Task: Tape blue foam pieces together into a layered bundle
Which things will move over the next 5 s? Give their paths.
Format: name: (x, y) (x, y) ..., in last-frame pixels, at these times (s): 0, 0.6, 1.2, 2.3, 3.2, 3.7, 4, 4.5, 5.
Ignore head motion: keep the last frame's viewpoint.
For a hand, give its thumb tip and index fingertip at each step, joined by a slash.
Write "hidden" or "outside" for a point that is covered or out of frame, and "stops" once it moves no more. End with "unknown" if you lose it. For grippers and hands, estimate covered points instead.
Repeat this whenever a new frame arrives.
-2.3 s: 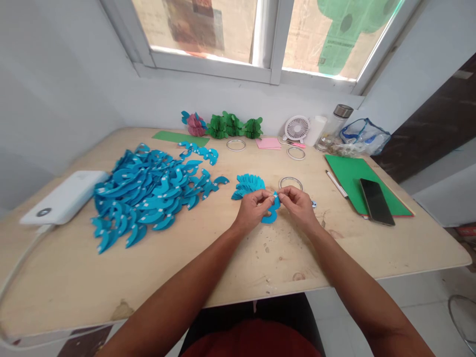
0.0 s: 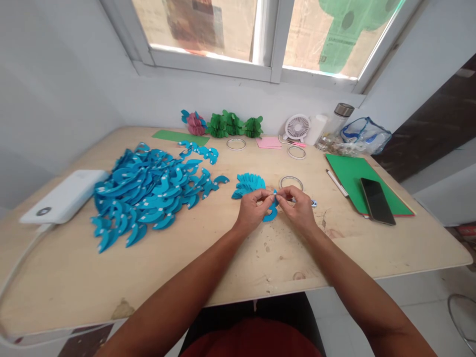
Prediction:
joined blue foam crescents: (272, 210) (273, 213) (272, 212) (273, 214) (276, 214) (276, 212) (275, 210) (268, 202) (264, 198)
left hand: (275, 197)/(274, 201) (275, 198)/(276, 201) (274, 198)/(274, 200) (273, 198)/(273, 202) (279, 202)/(277, 204) (279, 205)/(277, 209) (278, 203)/(277, 207) (269, 193)/(266, 196) (264, 190)/(262, 192)
right hand: (279, 198)/(278, 198) (280, 198)/(279, 201) (281, 197)/(279, 201) (279, 199)/(278, 201) (279, 196)/(280, 202) (286, 189)/(283, 194) (287, 186)/(288, 195) (289, 186)/(292, 189) (291, 183)/(293, 194)

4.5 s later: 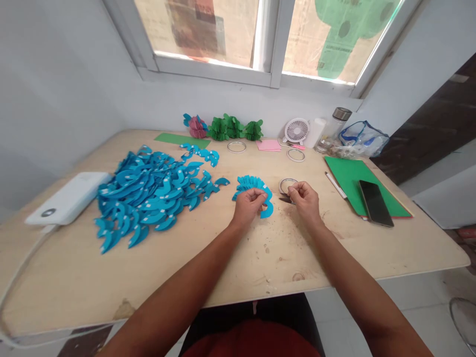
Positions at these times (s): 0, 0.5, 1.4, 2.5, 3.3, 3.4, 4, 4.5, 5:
joined blue foam crescents: (267, 203) (263, 199) (269, 212) (271, 212) (270, 216) stops
thread snips: (287, 199) (287, 199) (289, 199) (304, 190) (287, 196) (286, 197) (304, 182) (306, 182) (308, 180)
thin white tape roll: (291, 186) (291, 186) (291, 186) (290, 187) (278, 186) (276, 187) (277, 184) (280, 185) (281, 186)
left hand: (268, 195)/(265, 198) (264, 192)/(262, 194) (269, 207)/(271, 201) (269, 204)/(272, 200) (271, 201)/(275, 189) (272, 201)/(277, 193) (274, 200)/(276, 198) (276, 201)/(279, 200) (277, 203)/(280, 200)
right hand: (288, 188)/(291, 191) (290, 185)/(292, 196) (295, 199)/(295, 198) (294, 193)/(297, 194) (283, 202)/(283, 202) (281, 203)/(282, 203) (296, 185)/(295, 184) (297, 186)/(294, 183) (298, 187)/(299, 188)

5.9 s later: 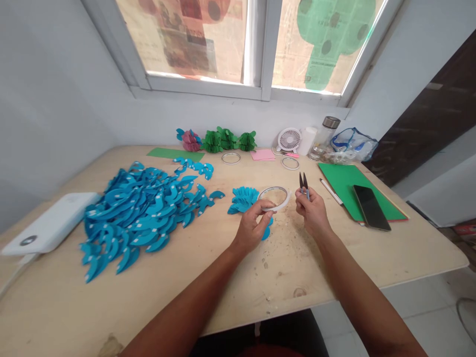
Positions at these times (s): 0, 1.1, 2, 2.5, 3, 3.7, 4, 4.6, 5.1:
thread snips: (305, 187) (302, 195) (296, 190) (285, 196) stops
thin white tape roll: (273, 198) (278, 207) (268, 202) stops
left hand: (272, 213)/(276, 210) (278, 212)/(279, 201) (268, 206)/(271, 194) (268, 206)/(270, 195) (268, 206)/(269, 195) (271, 208)/(272, 197) (272, 210)/(273, 198) (269, 207)/(270, 196) (268, 206)/(269, 194)
right hand: (296, 193)/(299, 195) (290, 201)/(291, 203) (295, 194)/(290, 195) (288, 198)/(283, 207) (286, 200)/(281, 206) (285, 201)/(280, 207) stops

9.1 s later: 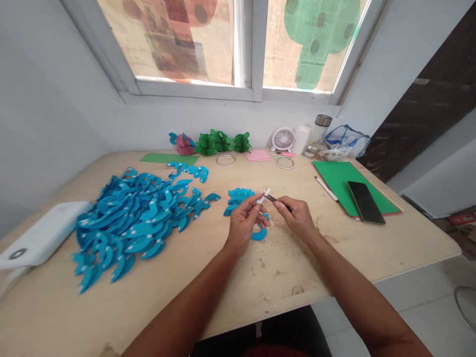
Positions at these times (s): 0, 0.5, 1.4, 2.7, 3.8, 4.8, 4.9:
thread snips: (277, 201) (277, 201) (273, 204) (268, 210) (272, 204) (276, 201) (276, 201)
thin white tape roll: (263, 199) (263, 199) (256, 197) (253, 199) (247, 197) (261, 202) (261, 201)
left hand: (263, 206)/(263, 195) (263, 206)/(262, 195) (256, 202)/(254, 190) (259, 207)/(250, 191) (255, 201)/(246, 190) (263, 205)/(260, 198) (263, 205)/(261, 197)
right hand: (275, 204)/(274, 210) (275, 204)/(274, 210) (271, 209)/(271, 209) (265, 216)/(271, 212) (269, 210)/(273, 209) (273, 205)/(273, 210) (273, 205)/(273, 210)

